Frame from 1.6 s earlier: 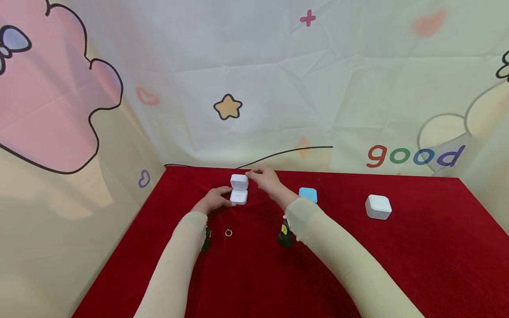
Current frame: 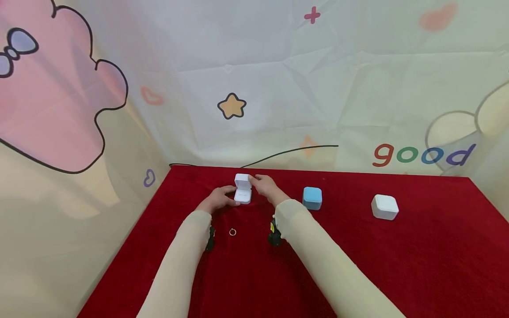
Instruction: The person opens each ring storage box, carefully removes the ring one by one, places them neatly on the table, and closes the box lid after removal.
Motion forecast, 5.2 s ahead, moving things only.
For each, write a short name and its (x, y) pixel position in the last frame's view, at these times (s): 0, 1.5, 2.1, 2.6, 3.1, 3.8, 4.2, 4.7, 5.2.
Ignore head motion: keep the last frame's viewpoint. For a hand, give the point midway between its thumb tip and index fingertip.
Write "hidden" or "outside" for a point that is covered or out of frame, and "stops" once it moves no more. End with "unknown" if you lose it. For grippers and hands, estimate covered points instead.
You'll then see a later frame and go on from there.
right hand: (255, 176) (250, 180) (249, 182) (251, 183) (249, 185) (249, 187) stops

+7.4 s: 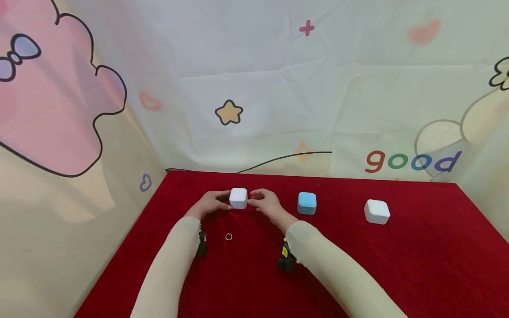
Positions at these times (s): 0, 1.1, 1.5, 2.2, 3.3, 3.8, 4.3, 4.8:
left hand: (236, 196) (225, 191) (227, 190) (239, 191) (277, 195) (288, 193) (294, 191) (298, 196)
right hand: (252, 194) (268, 193) (279, 191) (298, 189) (320, 192) (323, 189) (322, 188) (317, 192)

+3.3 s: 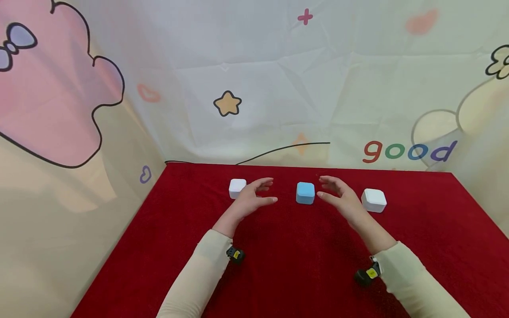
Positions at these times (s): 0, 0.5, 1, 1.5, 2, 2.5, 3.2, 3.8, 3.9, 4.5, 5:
left hand: (276, 186) (287, 184) (293, 183) (297, 187) (298, 189) (300, 191) stops
right hand: (318, 183) (321, 179) (320, 179) (315, 183) (312, 185) stops

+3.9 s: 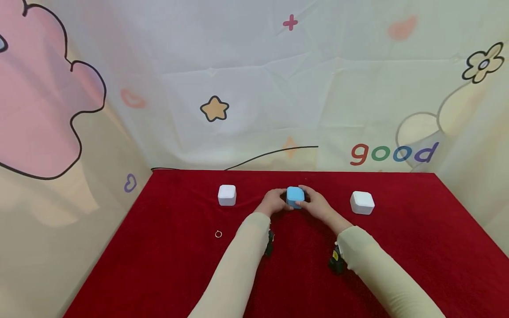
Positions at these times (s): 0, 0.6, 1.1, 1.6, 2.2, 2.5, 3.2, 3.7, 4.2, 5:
right hand: (298, 192) (298, 191) (298, 190) (298, 188) (298, 187) (298, 186) (298, 185) (299, 184) stops

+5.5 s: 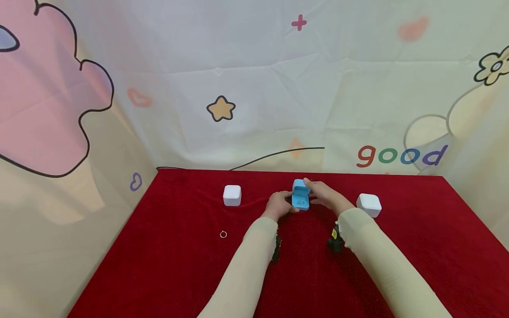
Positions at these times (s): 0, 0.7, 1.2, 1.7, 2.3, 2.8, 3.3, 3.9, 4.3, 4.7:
right hand: (304, 181) (305, 181) (307, 180) (313, 182) (315, 184) (307, 195) (304, 198) stops

